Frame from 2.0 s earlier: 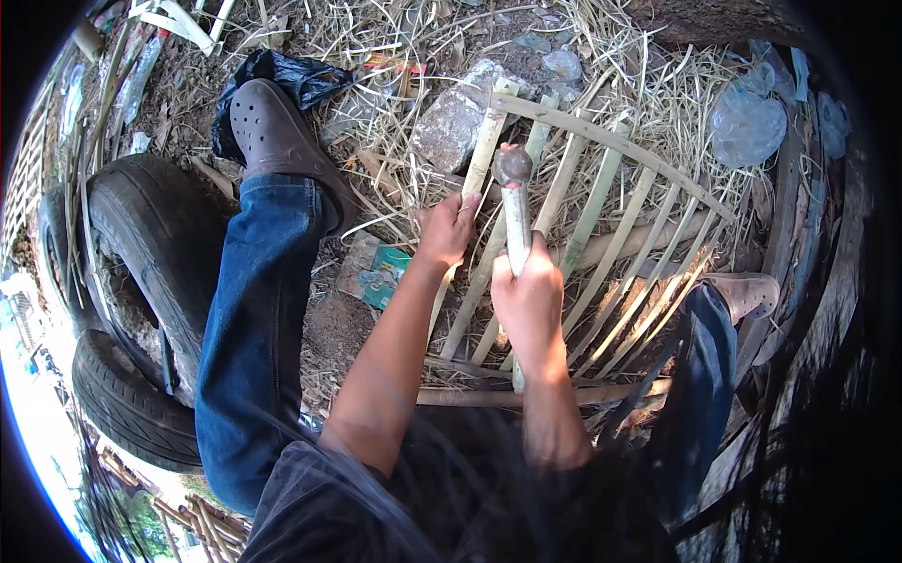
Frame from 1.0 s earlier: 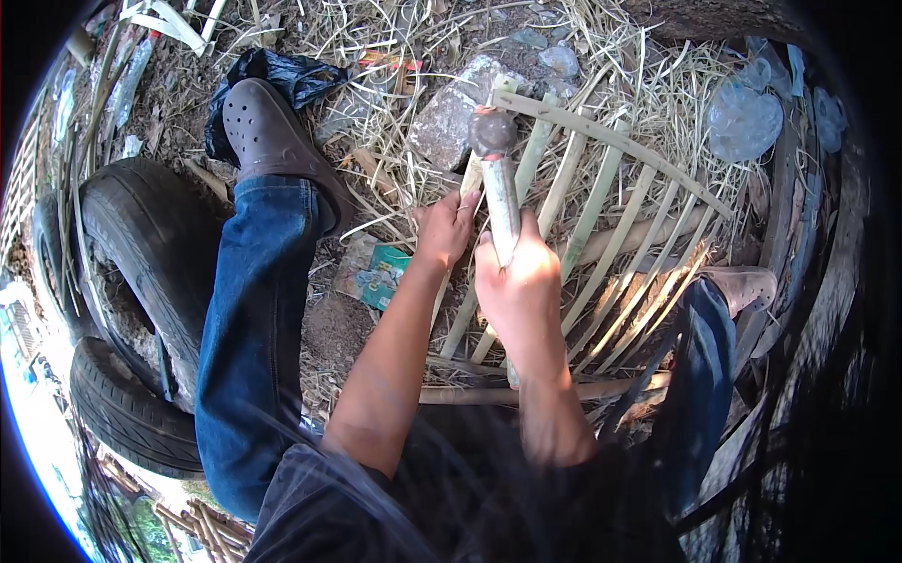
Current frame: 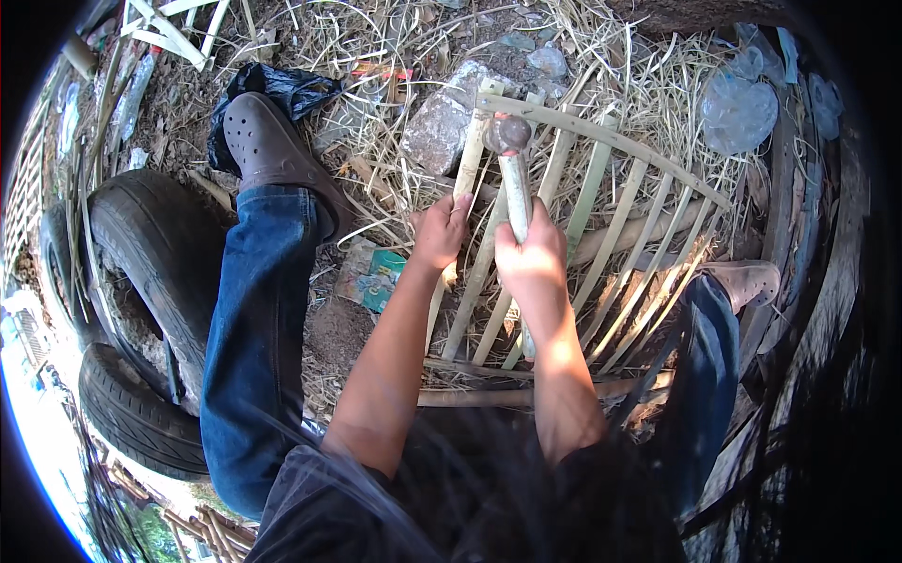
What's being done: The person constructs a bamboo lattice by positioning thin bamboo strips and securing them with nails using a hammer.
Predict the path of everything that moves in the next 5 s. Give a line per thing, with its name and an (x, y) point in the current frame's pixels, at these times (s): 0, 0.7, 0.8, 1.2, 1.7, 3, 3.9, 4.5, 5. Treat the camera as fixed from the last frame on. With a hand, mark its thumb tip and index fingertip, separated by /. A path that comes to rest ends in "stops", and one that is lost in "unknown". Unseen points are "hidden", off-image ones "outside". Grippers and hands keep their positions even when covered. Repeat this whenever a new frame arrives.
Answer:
hammer with pale handle: (516, 197) (560, 226) (569, 208) (594, 122) (588, 123) (587, 125) (544, 178) (539, 162) (537, 160)
bamboo lattice panel: (575, 245) (567, 247) (567, 247) (567, 246) (567, 243) (568, 246) (566, 242) (555, 234) (555, 236)
left hand: (466, 197)/(467, 218) (459, 194)/(439, 170) (474, 156)/(460, 117) (487, 117)/(493, 82) (493, 116)/(494, 83) (491, 122)/(495, 81) (493, 116)/(498, 83) (498, 117)/(504, 79) (498, 118)/(509, 81)
right hand: (504, 223)/(518, 205) (548, 248)/(559, 243) (559, 226)/(572, 229) (591, 142)/(604, 125) (589, 140)/(602, 127) (587, 140)/(598, 127) (530, 195)/(541, 187) stops

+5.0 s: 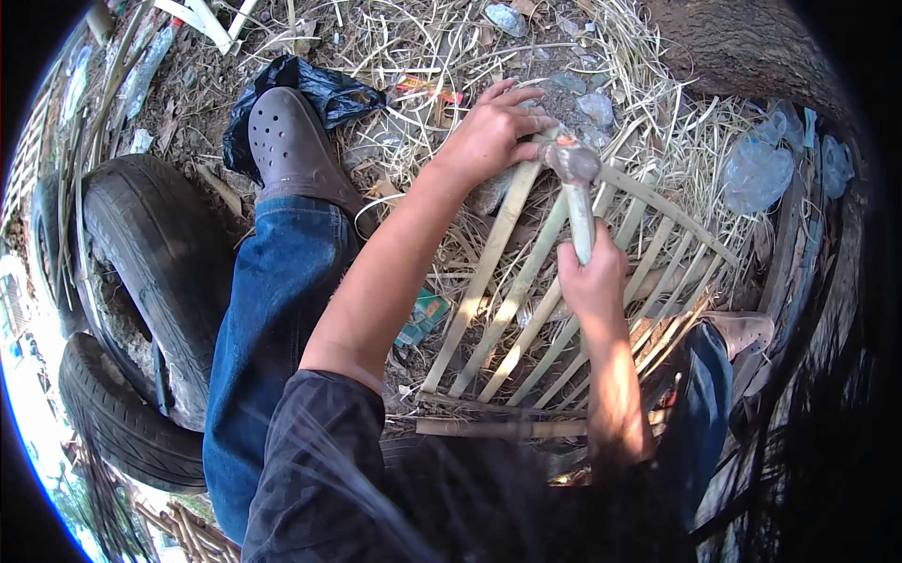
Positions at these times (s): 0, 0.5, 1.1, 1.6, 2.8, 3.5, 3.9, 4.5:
hammer with pale handle: (579, 211) (582, 210) (594, 217) (603, 242) (602, 217) (572, 207) (590, 233) (562, 227)
left hand: (543, 160)/(559, 124) (544, 154)/(555, 125) (541, 159)/(556, 125) (540, 155)/(557, 124) (543, 173)/(552, 118) (533, 157)/(553, 119) (500, 189)/(470, 175) (489, 236)/(487, 265)
right hand: (574, 247)/(583, 236) (575, 240)/(585, 226) (574, 246)/(582, 234) (572, 252)/(583, 238) (578, 247)/(587, 237) (559, 239)/(569, 225) (568, 259)/(578, 246) (543, 248)/(554, 237)

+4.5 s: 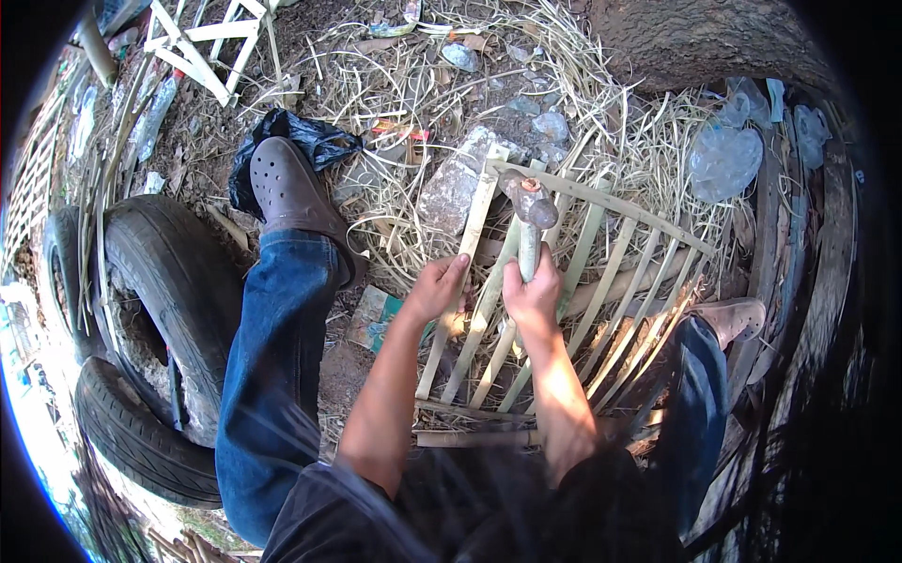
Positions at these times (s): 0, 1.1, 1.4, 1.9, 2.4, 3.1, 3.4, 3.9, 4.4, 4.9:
hammer with pale handle: (530, 239) (542, 223) (540, 212) (567, 264) (657, 425) (638, 429) (626, 424) (619, 425) (607, 432) (746, 479)
bamboo lattice panel: (558, 293) (568, 293) (571, 292) (561, 301) (584, 311) (579, 303) (575, 307) (580, 311) (611, 352) (631, 509)
left hand: (467, 254)/(469, 281) (466, 256)/(468, 278) (470, 257)/(470, 276) (466, 260)/(458, 268) (489, 177)/(483, 151) (451, 155)/(448, 150) (451, 151)/(451, 148) (463, 159)/(451, 158) (483, 180)/(481, 202) (518, 502)/(545, 482)
right hand: (513, 260)/(524, 249) (538, 252)/(543, 239) (530, 246)/(539, 231) (551, 299)/(555, 282) (639, 456)/(640, 441) (628, 462)/(626, 446) (616, 455)/(614, 444) (607, 456)/(610, 440) (598, 465)/(600, 449) (700, 508)/(717, 488)

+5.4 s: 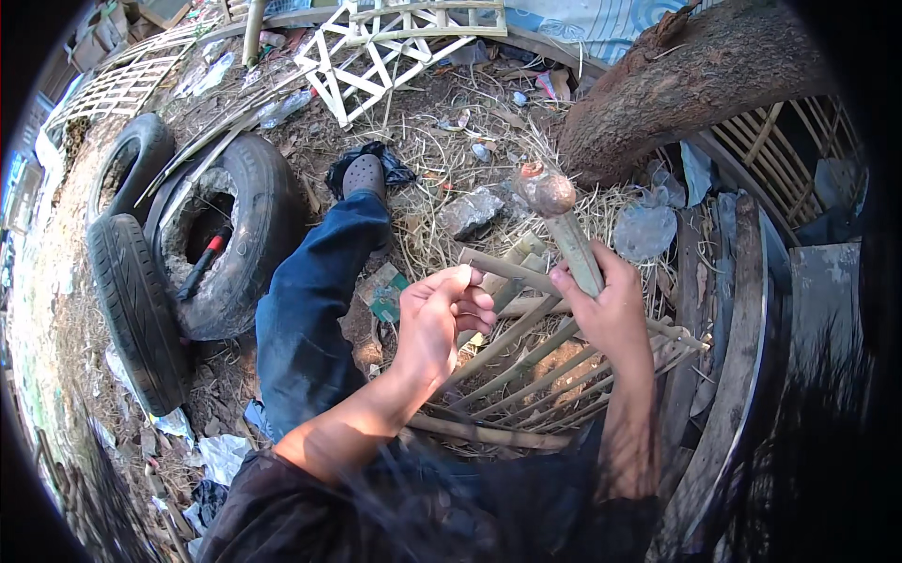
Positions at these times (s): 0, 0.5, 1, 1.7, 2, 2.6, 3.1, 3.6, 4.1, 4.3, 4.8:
hammer with pale handle: (569, 239) (546, 262) (540, 269) (521, 271) (508, 276) (516, 274) (513, 273) (493, 277) (500, 279) (529, 275) (514, 282)
bamboo lattice panel: (557, 352) (544, 373) (535, 379) (510, 381) (507, 384) (512, 380) (513, 372) (503, 373) (509, 375) (506, 372) (495, 367)
left hand: (462, 270)/(481, 282) (471, 292)/(478, 301) (463, 303)/(471, 309) (425, 307)/(425, 310) (434, 315)/(448, 330) (439, 312)/(456, 324) (430, 295)/(443, 312) (420, 304)/(429, 330) (423, 318)/(441, 335) (427, 312)/(431, 325) (417, 320)/(418, 338)
right hand: (555, 276)/(568, 266) (536, 304)/(555, 289) (530, 306)/(549, 296) (509, 306)/(526, 296) (501, 312)/(519, 301) (509, 309)/(527, 298) (508, 308)/(525, 296) (499, 312)/(518, 300) (499, 313)/(518, 301) (509, 313)/(531, 303) (505, 322)/(526, 309)

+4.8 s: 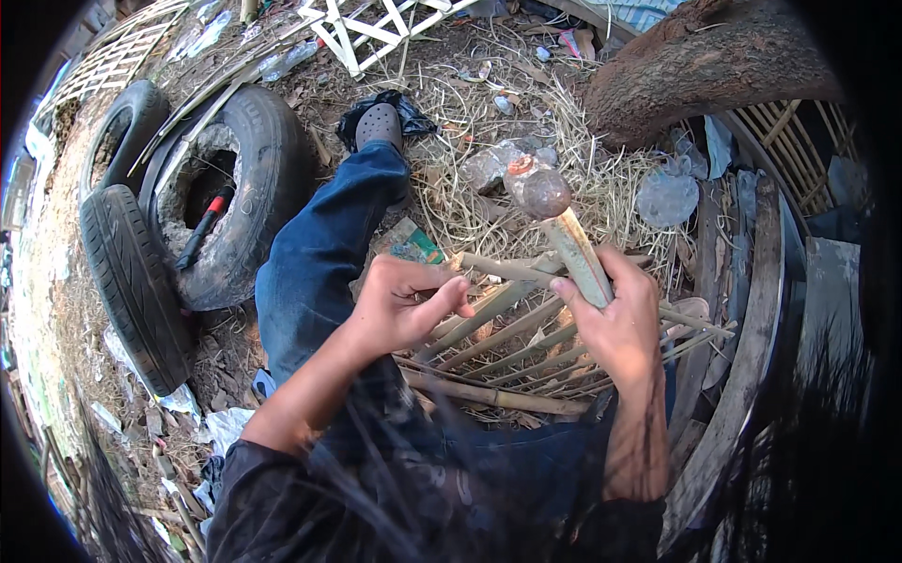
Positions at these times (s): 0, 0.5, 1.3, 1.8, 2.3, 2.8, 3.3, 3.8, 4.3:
hammer with pale handle: (569, 242) (553, 229) (536, 240) (528, 248) (548, 241) (547, 250) (548, 247) (545, 238) (515, 245)
left hand: (464, 282)/(463, 303) (459, 257)/(467, 265) (462, 269)/(481, 292) (457, 282)/(476, 308) (462, 268)/(452, 266) (449, 276)/(439, 295) (441, 277)/(439, 302) (456, 263)/(470, 290) (413, 274)/(402, 274)
right hand: (558, 285)/(582, 272) (548, 267)/(568, 255) (543, 275)/(565, 263) (541, 279)/(560, 263) (551, 278)/(569, 261) (545, 284)/(564, 271) (542, 289)/(561, 273) (548, 279)/(568, 265) (535, 283)/(550, 265)

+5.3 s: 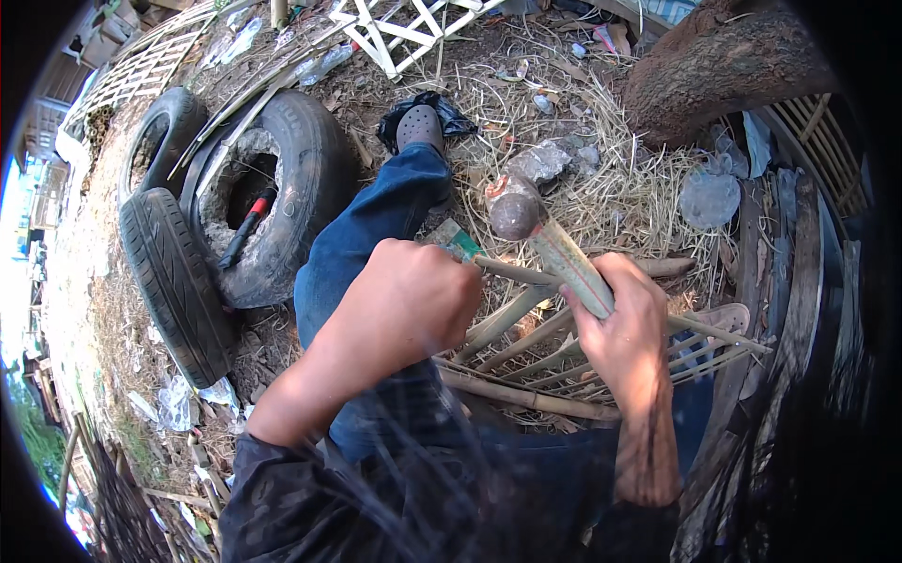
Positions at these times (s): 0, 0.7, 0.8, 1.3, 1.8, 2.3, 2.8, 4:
hammer with pale handle: (558, 253) (565, 240) (561, 241) (561, 236) (572, 232) (558, 242) (563, 238) (573, 239)
left hand: (463, 289)/(453, 294) (470, 268)/(477, 259) (477, 265)/(474, 260) (497, 261)/(505, 282) (532, 272)/(546, 270) (495, 261)/(500, 235) (502, 251)/(494, 234) (498, 274)/(512, 291)
right hand: (575, 292)/(590, 276) (575, 276)/(591, 262) (573, 276)/(590, 262) (576, 277)/(593, 264) (583, 270)/(603, 261) (579, 281)/(593, 263) (578, 278)/(591, 262) (582, 284)/(601, 267)

